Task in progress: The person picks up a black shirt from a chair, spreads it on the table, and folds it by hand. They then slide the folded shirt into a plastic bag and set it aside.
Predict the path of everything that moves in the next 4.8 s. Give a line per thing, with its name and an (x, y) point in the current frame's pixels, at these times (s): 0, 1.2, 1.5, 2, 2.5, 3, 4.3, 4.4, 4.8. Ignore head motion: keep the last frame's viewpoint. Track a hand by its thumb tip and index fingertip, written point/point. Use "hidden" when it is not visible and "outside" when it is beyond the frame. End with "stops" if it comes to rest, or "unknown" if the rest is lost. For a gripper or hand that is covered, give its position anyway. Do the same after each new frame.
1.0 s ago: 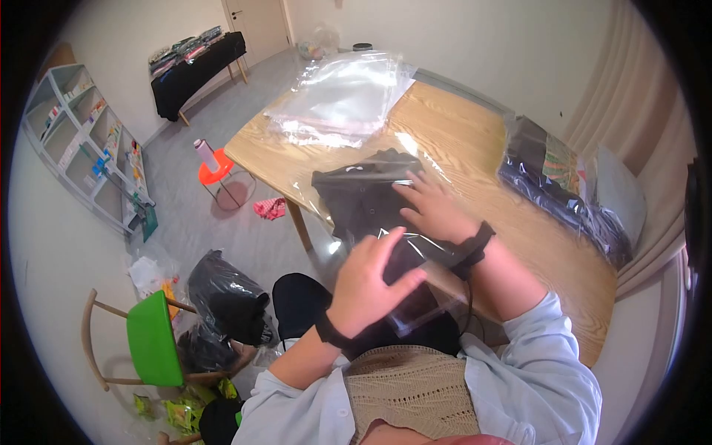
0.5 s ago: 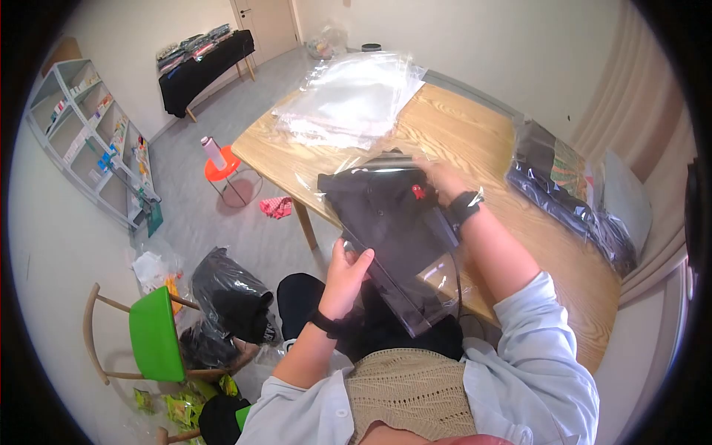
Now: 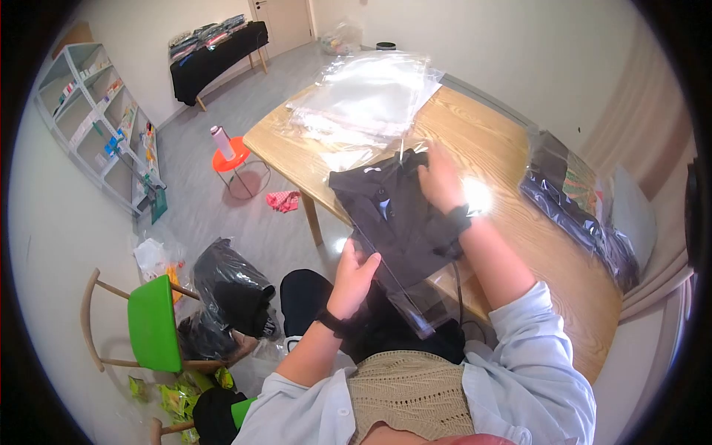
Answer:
folded black shirt in clear plastic bag: (394, 222) (401, 227) (402, 225) (400, 210) (398, 210) (399, 220) (450, 216) (450, 217) (457, 219)
left hand: (379, 253)/(368, 234) (412, 306)/(415, 310) (416, 311)/(417, 325) (416, 313)/(418, 325) (416, 313)/(418, 323) (417, 319)/(417, 331) (386, 218)/(382, 232) (390, 207)/(384, 224) (387, 203)/(388, 220)
right hand: (424, 161)/(423, 138) (423, 276)/(395, 236) (416, 254)/(393, 228) (415, 220)/(406, 200) (431, 191)/(445, 169) (429, 181)/(422, 188) (483, 207)/(467, 206) (478, 212)/(462, 212) (487, 209)/(474, 206)

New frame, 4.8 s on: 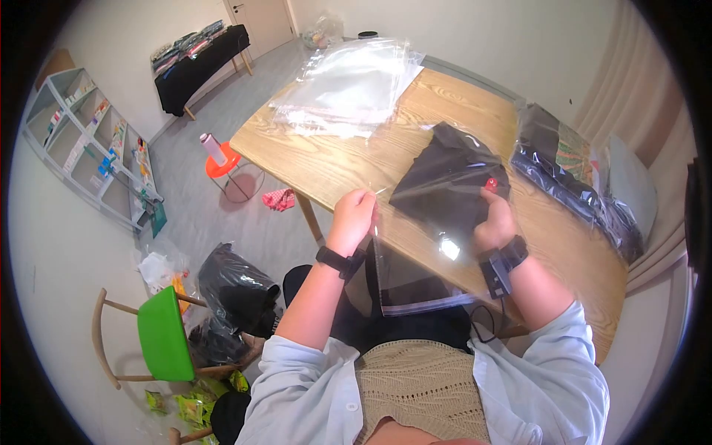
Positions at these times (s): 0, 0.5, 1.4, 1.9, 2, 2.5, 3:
left hand: (374, 192)/(377, 208) (331, 224)/(338, 237) (317, 282)/(326, 291) (322, 281)/(329, 291) (322, 281)/(330, 291) (324, 282)/(331, 292) (327, 286)/(334, 295)
right hand: (477, 188)/(464, 186) (481, 278)/(476, 250) (636, 323)/(628, 319) (605, 337)/(612, 326) (601, 338)/(609, 324) (596, 340)/(603, 326) (603, 349)/(599, 338)

